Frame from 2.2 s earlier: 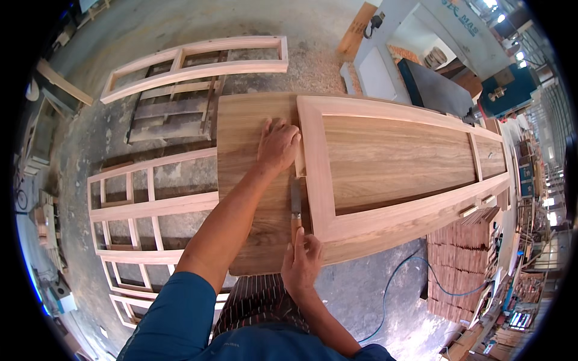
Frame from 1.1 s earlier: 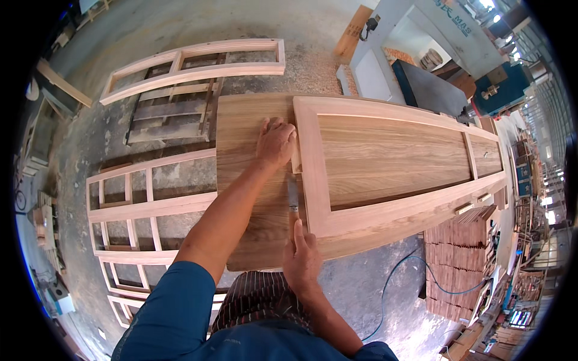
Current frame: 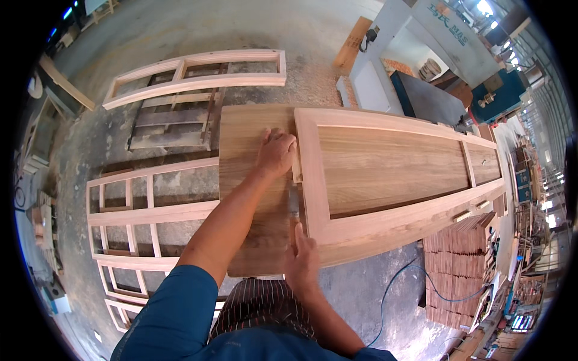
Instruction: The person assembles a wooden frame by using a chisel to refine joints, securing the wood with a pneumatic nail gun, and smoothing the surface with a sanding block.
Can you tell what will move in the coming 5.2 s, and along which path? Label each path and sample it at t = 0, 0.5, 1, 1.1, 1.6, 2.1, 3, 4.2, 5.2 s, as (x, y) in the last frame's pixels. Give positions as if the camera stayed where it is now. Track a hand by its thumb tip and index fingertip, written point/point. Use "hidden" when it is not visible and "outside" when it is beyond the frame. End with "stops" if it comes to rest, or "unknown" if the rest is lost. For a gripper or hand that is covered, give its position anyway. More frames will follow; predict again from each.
wood-handled chisel: (294, 218) (294, 217) (291, 212) (293, 211) (289, 211) (286, 201) (284, 194) (340, 274) (388, 288)
small wooden block: (296, 162) (296, 162) (294, 162) (296, 163) (293, 158) (292, 155) (286, 156) (310, 277) (358, 299)
left hand: (293, 143)/(292, 141) (293, 144)/(292, 142) (289, 143)/(289, 142) (291, 142)/(291, 142) (286, 144)/(289, 140) (285, 142)/(288, 140) (292, 152)/(278, 152) (318, 249)/(331, 256) (370, 271)/(376, 274)
right hand: (288, 246)/(300, 225) (293, 246)/(303, 226) (290, 246)/(298, 225) (290, 241)/(301, 221) (291, 243)/(300, 221) (280, 201)/(282, 187) (279, 207)/(285, 191) (337, 280)/(340, 257) (393, 269)/(382, 287)

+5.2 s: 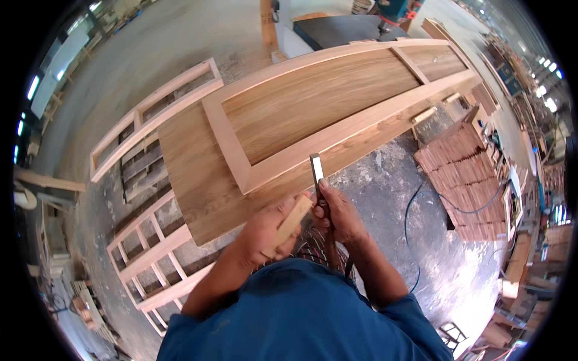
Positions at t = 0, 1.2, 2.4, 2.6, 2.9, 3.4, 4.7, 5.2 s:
wood-handled chisel: (325, 208) (337, 217) (354, 221) (364, 220) (339, 231) (355, 222) (366, 201) (345, 215)
small wooden block: (288, 226) (316, 196) (322, 210) (320, 210) (322, 207) (321, 212) (327, 188) (311, 211)
left hand: (282, 192)/(302, 196) (320, 170)/(328, 186) (334, 191)/(339, 210) (327, 187)/(334, 205) (333, 186)/(331, 204) (335, 188)/(335, 206) (305, 185)/(316, 193) (312, 187)/(321, 205)
right hand: (322, 186)/(317, 209) (329, 218)/(334, 208) (352, 211)/(350, 210) (364, 209)/(353, 219) (332, 222)/(334, 225) (351, 211)/(344, 223) (355, 194)/(351, 190) (337, 208)/(338, 209)

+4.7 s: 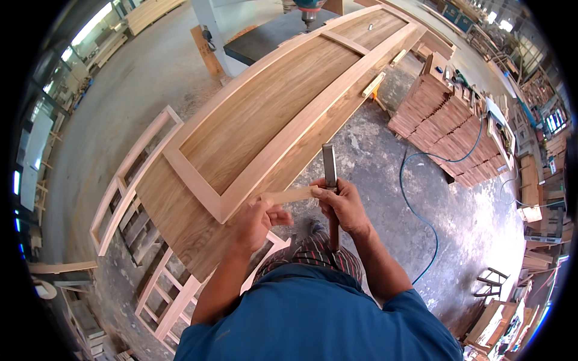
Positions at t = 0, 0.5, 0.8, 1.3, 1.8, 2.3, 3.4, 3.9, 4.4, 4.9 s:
wood-handled chisel: (331, 194) (316, 214) (313, 221) (331, 208) (338, 224) (304, 195) (307, 216) (314, 218) (313, 219) (309, 221)
small wooden block: (289, 195) (282, 221) (285, 224) (302, 202) (278, 185) (274, 188) (274, 230) (276, 228) (279, 232) (282, 225)
left hand: (266, 200)/(281, 203) (274, 199)/(289, 213) (278, 200)/(290, 215) (277, 208)/(293, 223) (273, 208)/(256, 194) (264, 190)/(257, 181) (268, 206)/(282, 210) (276, 204)/(287, 216) (280, 205)/(291, 216) (281, 200)/(291, 209)
right hand: (317, 191)/(314, 189) (305, 211)/(309, 211) (306, 222)/(308, 215) (314, 200)/(315, 206) (329, 207)/(324, 216) (288, 190)/(294, 188) (292, 203)/(298, 223) (299, 204)/(304, 224) (301, 207)/(305, 226) (301, 225)/(300, 216)

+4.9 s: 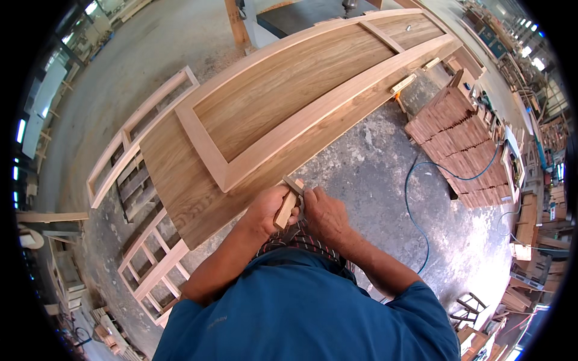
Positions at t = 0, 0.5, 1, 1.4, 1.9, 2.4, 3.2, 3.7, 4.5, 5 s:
wood-handled chisel: (316, 206) (323, 203) (324, 208) (320, 207) (326, 204) (326, 208) (379, 233) (411, 200) (434, 71) (402, 37)
small wooden block: (288, 205) (286, 205) (287, 208) (289, 204) (288, 207) (286, 212) (173, 173) (178, 170) (189, 164) (189, 164)
left hand: (292, 179)/(300, 190) (293, 183)/(309, 192) (293, 180)/(305, 191) (291, 180)/(303, 189) (292, 182)/(304, 192) (287, 188)/(303, 193) (172, 180)/(161, 172) (179, 158)/(165, 155) (334, 41)/(318, 28) (329, 44)/(314, 30)
right hand: (308, 208)/(308, 199) (315, 193)/(315, 201) (311, 204)/(312, 208) (313, 213)/(309, 198) (310, 200)/(311, 207) (313, 210)/(312, 212) (377, 222)/(375, 222) (411, 193)/(410, 191) (436, 78)/(436, 70) (403, 36)/(401, 36)

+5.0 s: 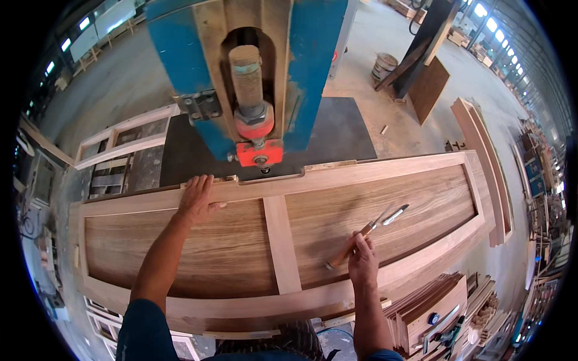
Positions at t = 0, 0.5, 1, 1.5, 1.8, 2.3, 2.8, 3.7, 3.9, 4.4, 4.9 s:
wood-handled chisel: (358, 240) (342, 240) (341, 240) (347, 239) (340, 240) stops
right hand: (360, 238)/(359, 236) (336, 236)/(334, 239) (337, 236)/(334, 239) (341, 235)/(336, 236) (335, 237)/(329, 239) (335, 236)/(331, 236) (333, 236)/(329, 236) (332, 234)/(329, 236) (335, 234)/(334, 236) stops

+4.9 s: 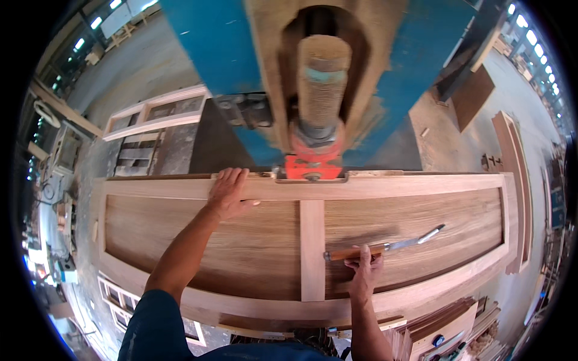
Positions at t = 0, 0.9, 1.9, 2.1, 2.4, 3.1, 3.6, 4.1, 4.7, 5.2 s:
wood-handled chisel: (372, 250) (372, 251) (373, 250) (374, 250) (372, 248) (371, 248) (371, 246) (369, 245) (378, 260) (354, 273)
right hand: (367, 247)/(366, 245) (367, 247)/(363, 248) (365, 247)/(362, 247) (365, 246)/(362, 246) (364, 246)/(361, 245) (363, 246)/(360, 247) (363, 245)/(361, 246) (362, 245)/(359, 246) (359, 259)/(367, 253) (356, 266)/(360, 256)

